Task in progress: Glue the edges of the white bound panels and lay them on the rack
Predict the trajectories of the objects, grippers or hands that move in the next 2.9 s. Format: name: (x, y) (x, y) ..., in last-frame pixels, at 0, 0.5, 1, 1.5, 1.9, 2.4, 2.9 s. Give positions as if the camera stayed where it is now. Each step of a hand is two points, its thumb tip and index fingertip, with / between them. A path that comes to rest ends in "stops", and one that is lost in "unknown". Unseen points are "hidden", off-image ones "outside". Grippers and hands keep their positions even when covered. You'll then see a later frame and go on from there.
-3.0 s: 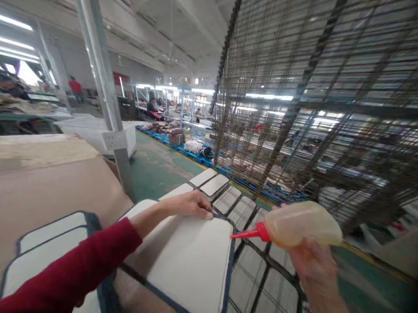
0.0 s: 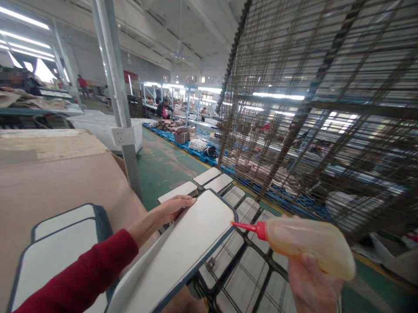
glue squeeze bottle with red nozzle: (304, 243) (289, 234) (283, 235) (279, 239) (279, 241) (285, 246) (289, 251)
white panel with dark blue binding: (180, 250) (177, 257) (176, 260) (176, 263) (179, 259) (189, 251) (194, 248)
left hand: (200, 202)/(196, 205) (196, 203)/(191, 206) (195, 204)/(190, 207) (196, 204)/(191, 208) (199, 200)/(194, 204) (205, 195)/(202, 199) (210, 192)/(210, 194)
right hand: (294, 243)/(302, 231) (286, 236)/(301, 218) (282, 236)/(290, 223) (280, 240)/(286, 223) (280, 245)/(287, 223) (286, 250)/(294, 228) (290, 260)/(293, 236)

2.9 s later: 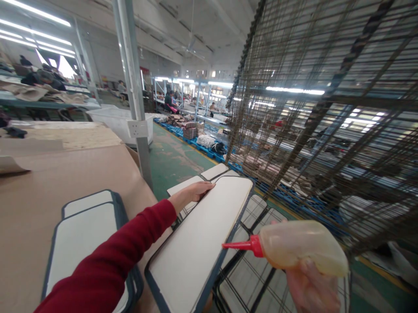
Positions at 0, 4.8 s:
glue squeeze bottle with red nozzle: (298, 246) (293, 259)
white panel with dark blue binding: (201, 237) (273, 230)
left hand: (218, 185)/(218, 188) (194, 225)/(193, 220)
right hand: (298, 254)/(303, 232) (310, 262)/(293, 247)

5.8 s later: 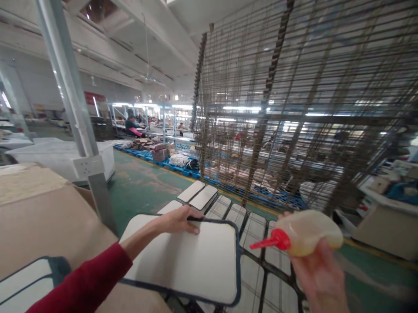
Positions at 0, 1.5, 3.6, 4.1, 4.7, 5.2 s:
glue squeeze bottle with red nozzle: (306, 232) (303, 243) hidden (307, 266) (302, 268) (290, 252)
white panel with dark blue binding: (183, 257) (168, 294) (168, 266) (167, 266) (179, 270) (181, 274)
left hand: (200, 233)/(204, 227) (187, 252)/(198, 247) (185, 234)/(196, 235) (184, 232)/(192, 231) (189, 233)/(194, 233) (187, 234)/(191, 236)
right hand: (322, 232)/(302, 216) (309, 251)/(303, 212) unknown

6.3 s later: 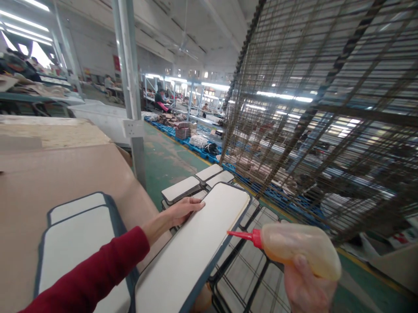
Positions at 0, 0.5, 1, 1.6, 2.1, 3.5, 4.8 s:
glue squeeze bottle with red nozzle: (296, 247) (289, 251) (286, 258) (283, 267) (295, 245) (279, 266) (291, 223)
white panel with dark blue binding: (196, 243) (196, 243) (199, 239) (202, 231) (196, 227) (198, 229) (216, 234)
left hand: (208, 206)/(208, 210) (207, 202)/(206, 207) (209, 198)/(206, 202) (211, 192)/(206, 196) (206, 189)/(200, 193) (210, 194)/(206, 196) (217, 211)/(224, 203)
right hand: (292, 247)/(307, 235) (287, 253)/(297, 237) (282, 260)/(289, 244) (279, 272)/(288, 248) (309, 246)/(297, 231) (291, 269)/(281, 240) (290, 228)/(304, 215)

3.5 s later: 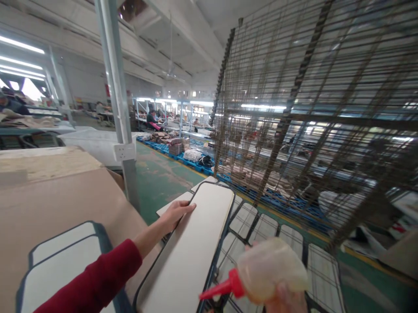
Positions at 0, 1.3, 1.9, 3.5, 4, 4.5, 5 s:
glue squeeze bottle with red nozzle: (269, 270) (278, 226) (261, 221) (272, 253) (322, 222) (320, 234) (323, 236)
white panel with dark blue binding: (192, 245) (210, 248) (205, 249) (191, 237) (185, 259) (185, 267) (183, 263)
left hand: (202, 207)/(198, 210) (209, 223)/(215, 215) (209, 221)/(214, 211) (193, 213)/(201, 203) (192, 230)/(211, 219) (192, 233)/(211, 223) (190, 232)/(209, 223)
right hand: (278, 271)/(271, 244) (276, 231)/(290, 217) (256, 227)/(273, 214) (281, 258)/(277, 233) (332, 230)/(322, 201) (330, 244)/(318, 206) (332, 244)/(330, 210)

